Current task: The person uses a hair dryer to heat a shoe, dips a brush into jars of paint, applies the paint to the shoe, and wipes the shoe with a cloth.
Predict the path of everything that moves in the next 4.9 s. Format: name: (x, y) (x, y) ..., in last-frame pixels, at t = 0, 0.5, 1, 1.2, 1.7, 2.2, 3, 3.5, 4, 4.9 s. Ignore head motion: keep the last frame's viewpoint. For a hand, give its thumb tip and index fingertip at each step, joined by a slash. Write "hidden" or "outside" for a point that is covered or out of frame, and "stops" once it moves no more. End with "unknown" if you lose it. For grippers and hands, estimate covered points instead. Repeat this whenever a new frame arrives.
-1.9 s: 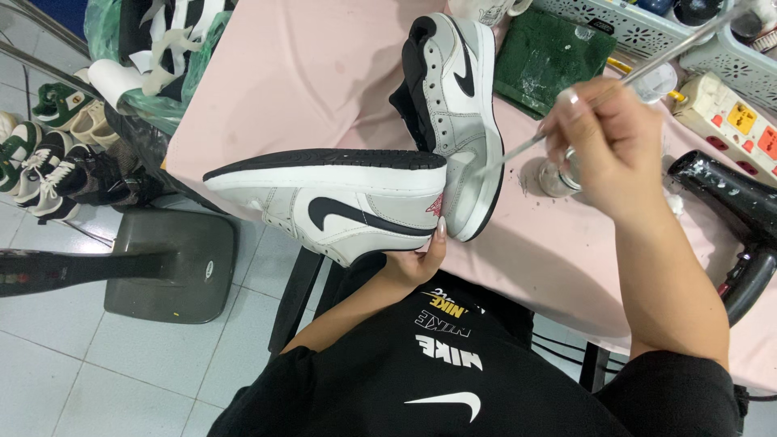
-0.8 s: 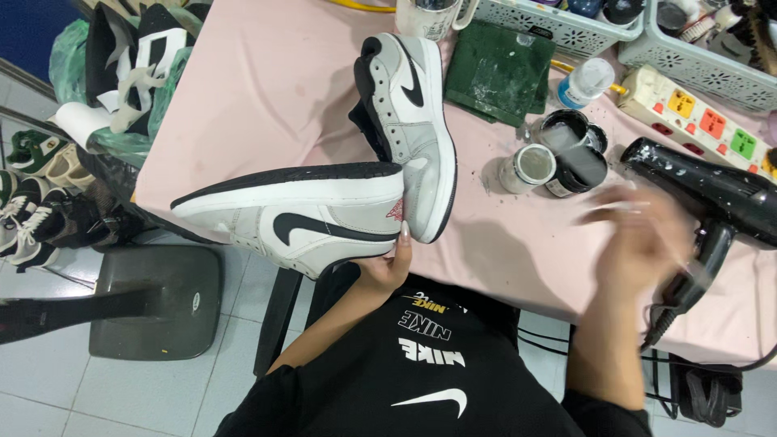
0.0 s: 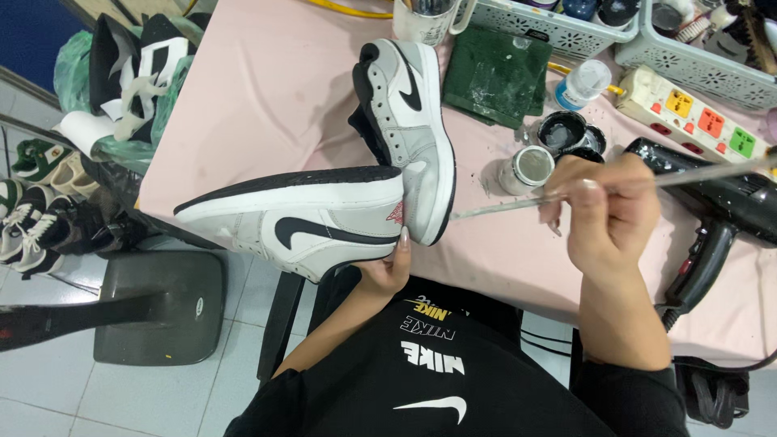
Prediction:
long thin paintbrush: (613, 188) (514, 159) (540, 136) (534, 145) (525, 149) (534, 113) (551, 108) (558, 168) (565, 182) (515, 190)
left hand: (403, 234)/(389, 218) (403, 239)/(402, 229) (401, 238)/(404, 234) (403, 237)/(405, 238) (403, 239)/(400, 230) (402, 240)/(399, 230) (402, 242)/(381, 223) (402, 243)/(397, 231) (400, 240)/(403, 245) (399, 244)/(367, 225)
right hand: (585, 187)/(578, 188) (491, 167)/(488, 175) (503, 152)/(499, 159) (508, 154)/(501, 164) (504, 159)/(498, 165) (509, 130)/(504, 138) (529, 117)/(522, 124) (521, 161)/(517, 163) (525, 170)/(519, 172) (519, 205)/(515, 194)

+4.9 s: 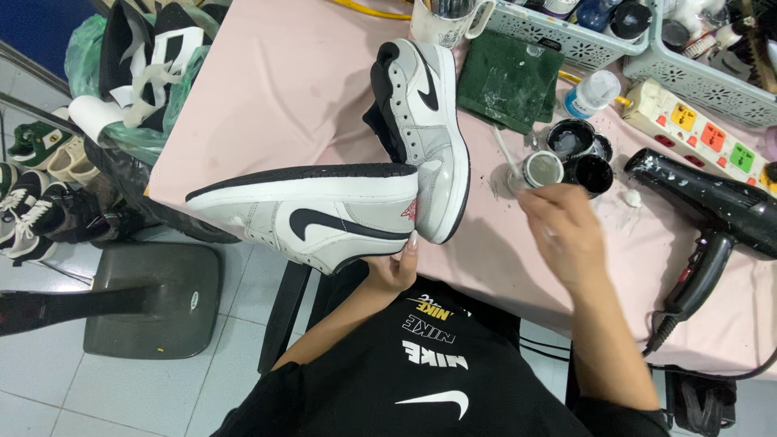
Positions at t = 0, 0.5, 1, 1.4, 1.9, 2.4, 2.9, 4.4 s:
grey and white Nike sneaker with black swoosh: (311, 215) (308, 218) (315, 219) (315, 217) (313, 217) (312, 215) (312, 215) (292, 178)
long thin paintbrush: (528, 192) (460, 233) stops
black paint-speckled hair dryer: (716, 206) (717, 212) (722, 202) (701, 159) (664, 141) (668, 141) (660, 135) (643, 114)
left hand: (409, 241)/(380, 220) (405, 243)/(383, 220) (411, 247)/(375, 222) (411, 245)/(383, 220) (410, 244)/(399, 229) (409, 243)/(411, 238) (409, 241)/(411, 242) (359, 229)/(317, 201)
right hand: (529, 208)/(527, 197) (674, 268)/(718, 275) (698, 268)/(714, 274) (722, 245)/(726, 244) (672, 208)/(674, 200) (666, 203)/(668, 193) (663, 198)/(666, 187) (662, 183)/(665, 163)

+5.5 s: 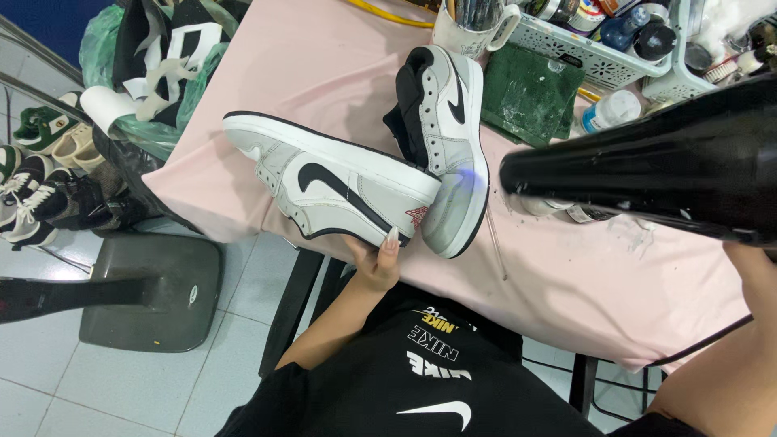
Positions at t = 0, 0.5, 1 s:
left hand: (390, 242)/(347, 208) (388, 243)/(352, 211) (391, 240)/(365, 210)

